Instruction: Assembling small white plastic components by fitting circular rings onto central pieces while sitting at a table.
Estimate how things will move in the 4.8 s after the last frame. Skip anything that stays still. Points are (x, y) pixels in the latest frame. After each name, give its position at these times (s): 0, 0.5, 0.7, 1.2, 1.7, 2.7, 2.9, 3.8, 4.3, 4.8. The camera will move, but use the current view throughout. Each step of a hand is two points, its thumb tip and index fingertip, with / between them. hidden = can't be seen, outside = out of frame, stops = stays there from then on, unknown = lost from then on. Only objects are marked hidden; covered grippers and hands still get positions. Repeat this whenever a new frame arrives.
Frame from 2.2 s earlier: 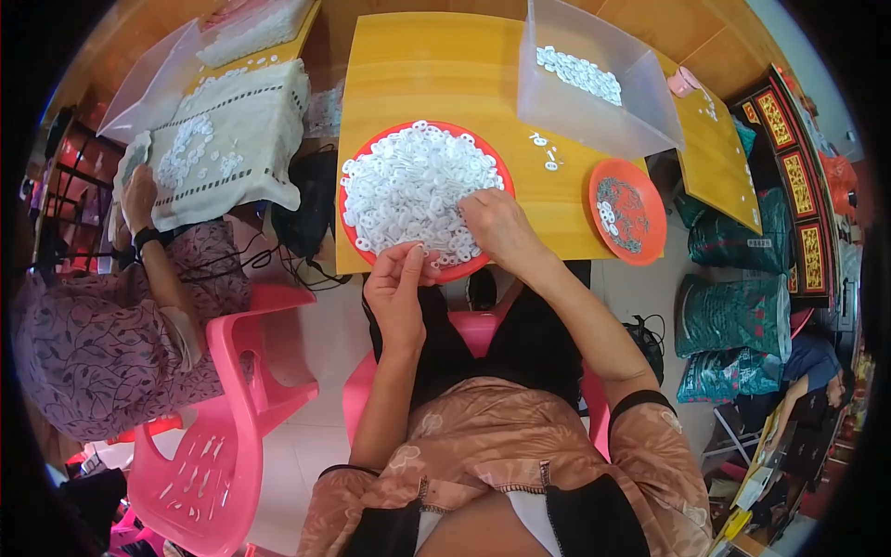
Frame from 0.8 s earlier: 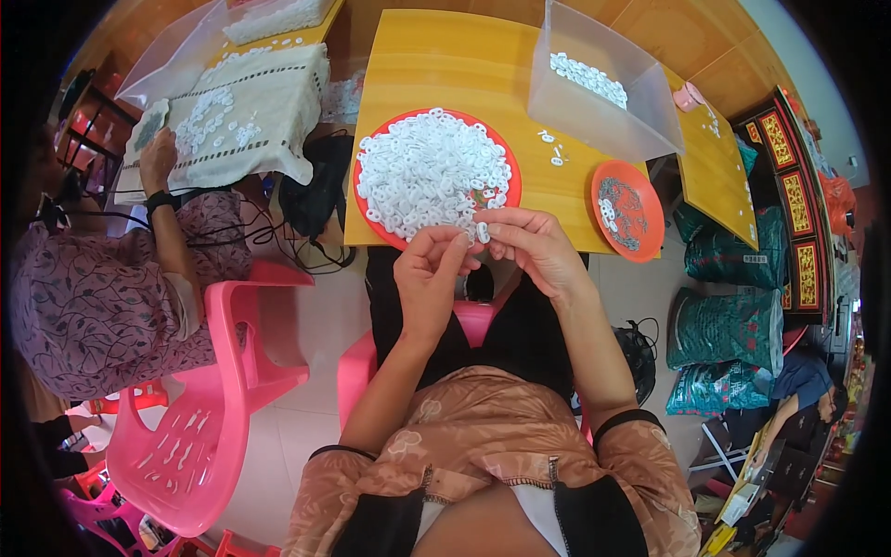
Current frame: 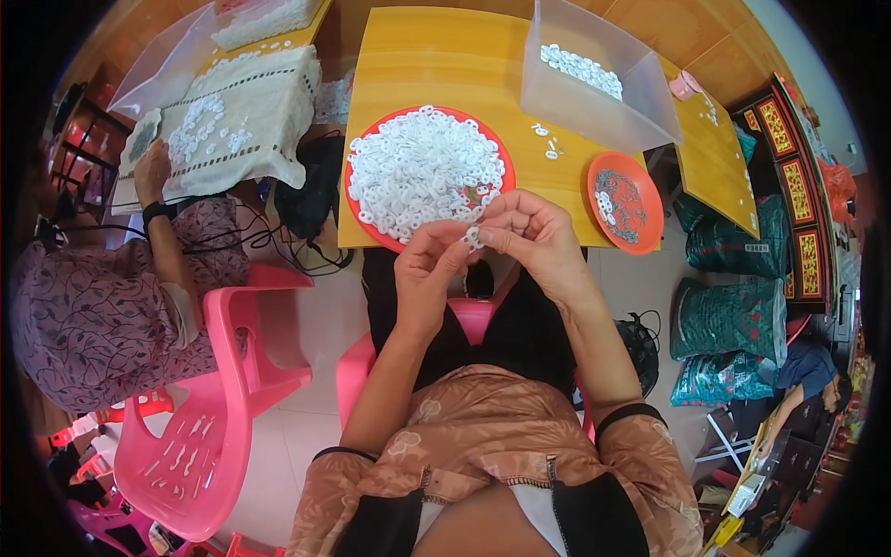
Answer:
small white plastic center piece: (466, 240) (475, 247) (471, 244) (480, 246) (506, 260) (495, 236) (491, 240) hidden hidden hidden
white plastic ring: (475, 237) (480, 246) (472, 243) (480, 244) (506, 260) (495, 236) (491, 240) hidden hidden hidden
left hand: (467, 246)/(470, 235) (486, 255)/(494, 226) (474, 248)/(484, 228) (481, 248)/(490, 226) (503, 262)/(513, 240) (485, 237)/(497, 216) (488, 245)/(490, 218) (434, 236)/(444, 230) (454, 240)/(461, 233) (464, 246)/(465, 231)
right hand: (491, 232)/(489, 214) (497, 244)/(522, 230) (496, 236)/(505, 226) (496, 247)/(488, 258) (509, 273)/(518, 257) (514, 247)/(503, 238) (512, 243)/(501, 252) (486, 192)/(497, 190) (487, 191)/(496, 188) (478, 239)/(475, 245)

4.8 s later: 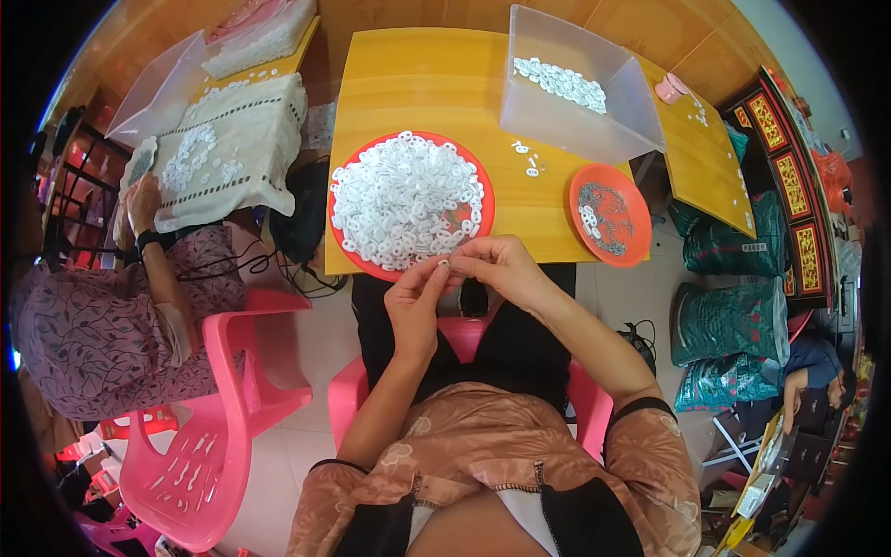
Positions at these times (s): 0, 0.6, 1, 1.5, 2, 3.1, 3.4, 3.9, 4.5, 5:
small white plastic center piece: (444, 263) (439, 262) (432, 260) (434, 258) (431, 259) (456, 270) (462, 272) (460, 271) (434, 260) (434, 260)
left hand: (445, 269)/(447, 254) (436, 265)/(441, 258) (433, 265)/(438, 257) (433, 264)/(438, 257) (430, 263)/(436, 256) (456, 276)/(461, 263) (464, 279)/(466, 265) (462, 275)/(466, 265) (433, 265)/(437, 257) (434, 264)/(440, 255)
right hand: (458, 262)/(456, 267) (478, 197)/(472, 192) (477, 206)/(476, 203) (467, 215)/(470, 212) (465, 216)/(474, 210) (476, 273)/(469, 256) (482, 275)/(489, 258) (475, 273)/(482, 257) (457, 209)/(461, 205) (450, 231)/(443, 226)

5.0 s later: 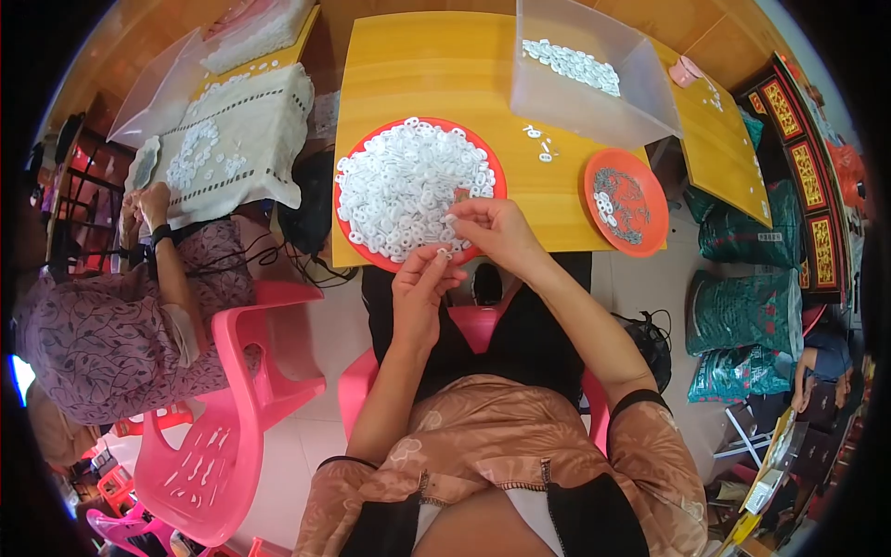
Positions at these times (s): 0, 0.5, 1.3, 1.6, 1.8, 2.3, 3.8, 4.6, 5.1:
small white plastic center piece: (443, 252) (453, 267) (456, 317) (465, 324) (469, 331) (482, 333) (495, 342) (485, 310) (484, 315)
white plastic ring: (451, 219) (458, 249) (480, 305) (487, 321) (491, 328) (499, 340) (495, 342) (485, 310) (484, 315)
left hand: (443, 256)/(449, 246) (453, 272)/(454, 260) (457, 321)/(458, 303) (469, 331)/(470, 314) (473, 336)/(474, 319) (483, 341)/(482, 324) (488, 342)/(502, 309) (476, 311)/(493, 292) (422, 293)/(434, 270)
right hand: (459, 222)/(452, 216) (466, 253)/(457, 247) (499, 308)/(484, 285) (506, 325)/(490, 302) (510, 330)/(493, 309) (515, 342)/(509, 324) (499, 363)/(515, 352) (483, 328)/(497, 308) (492, 321)/(500, 327)

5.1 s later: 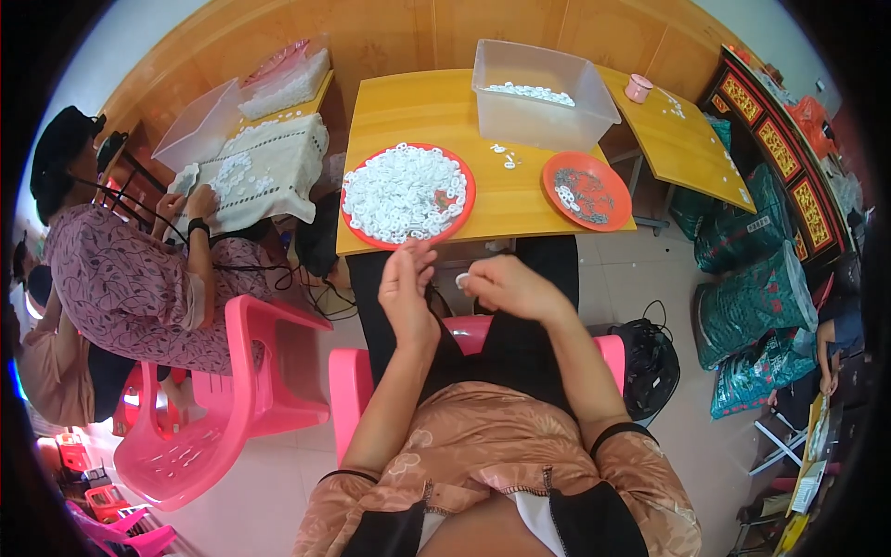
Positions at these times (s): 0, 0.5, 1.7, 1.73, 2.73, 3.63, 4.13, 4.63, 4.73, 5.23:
left hand: (404, 254)/(416, 240) (381, 226)/(392, 218) (408, 238)/(419, 233) (408, 238)/(418, 233) (418, 243)/(426, 243) (420, 242)/(424, 234) (421, 242)/(423, 232) (428, 247)/(430, 236) stops
right hand: (467, 281)/(478, 295) (478, 157)/(486, 161) (450, 208)/(458, 205) (449, 207)/(458, 205) (452, 200)/(459, 198) (452, 200)/(456, 195) (446, 218)/(450, 217) (444, 242)/(439, 226) stops

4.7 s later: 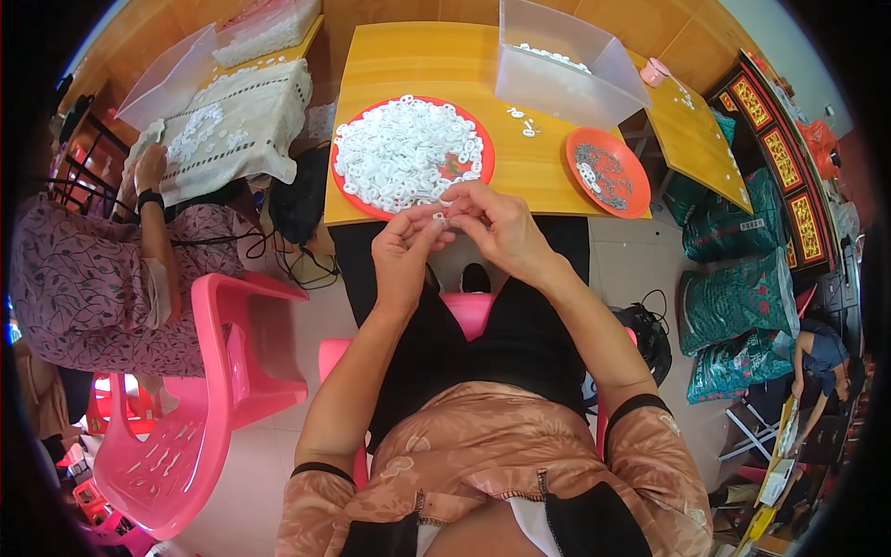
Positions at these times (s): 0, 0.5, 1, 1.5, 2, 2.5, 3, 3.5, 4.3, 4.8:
small white plastic center piece: (439, 217) (443, 221) (451, 222) (453, 223) (434, 208) (427, 207) (431, 211) (436, 214) (450, 228) (441, 236)
white plastic ring: hidden hidden hidden hidden (465, 156) (451, 172) (445, 205) (444, 206) (452, 225) (444, 232)
left hand: (441, 222)/(443, 209) (445, 225)/(448, 212) (449, 226)/(452, 215) (452, 228)/(454, 218) (435, 215)/(434, 205) (427, 212)/(427, 202) (434, 215)/(435, 206) (439, 217)/(438, 208) (459, 240)/(465, 212) (444, 240)/(455, 216)
right hand: (462, 218)/(458, 198) (463, 219)/(467, 202) (470, 223)/(477, 197) (466, 219)/(477, 199) (474, 154)/(471, 150) (459, 173)/(452, 169) (456, 205)/(446, 198) (457, 207)/(448, 198) (467, 220)/(473, 201) (457, 252)/(466, 234)

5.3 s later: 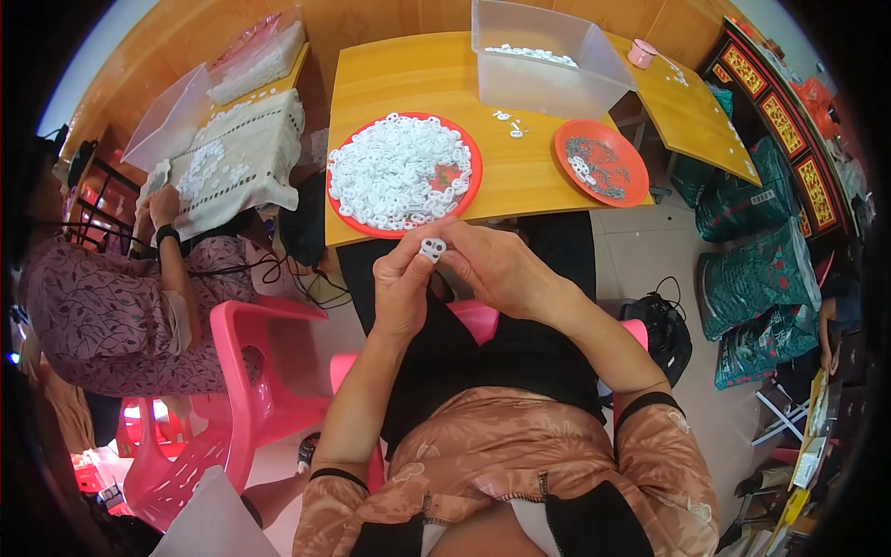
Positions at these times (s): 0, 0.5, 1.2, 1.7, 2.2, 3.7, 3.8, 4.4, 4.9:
small white plastic center piece: (432, 251) (442, 245) (436, 250) (432, 230) (539, 26) hidden hidden hidden hidden
white plastic ring: (433, 249) (442, 244) (436, 249) (432, 230) (539, 26) hidden hidden hidden hidden
left hand: (434, 252)/(443, 223) (444, 252)/(447, 226) (427, 250)/(441, 228) (421, 235)/(431, 213) (415, 227)/(429, 216) (400, 225)/(415, 219) (397, 224)/(411, 218) (433, 197)/(438, 192) (431, 187)/(434, 181)
right hand: (447, 263)/(453, 242) (457, 253)/(451, 250) (436, 261)/(453, 243) (438, 242)/(438, 231) (546, 36)/(543, 51) (457, 170)/(460, 162) (456, 172)/(460, 163) (508, 175)/(497, 169) (519, 222)/(508, 213)

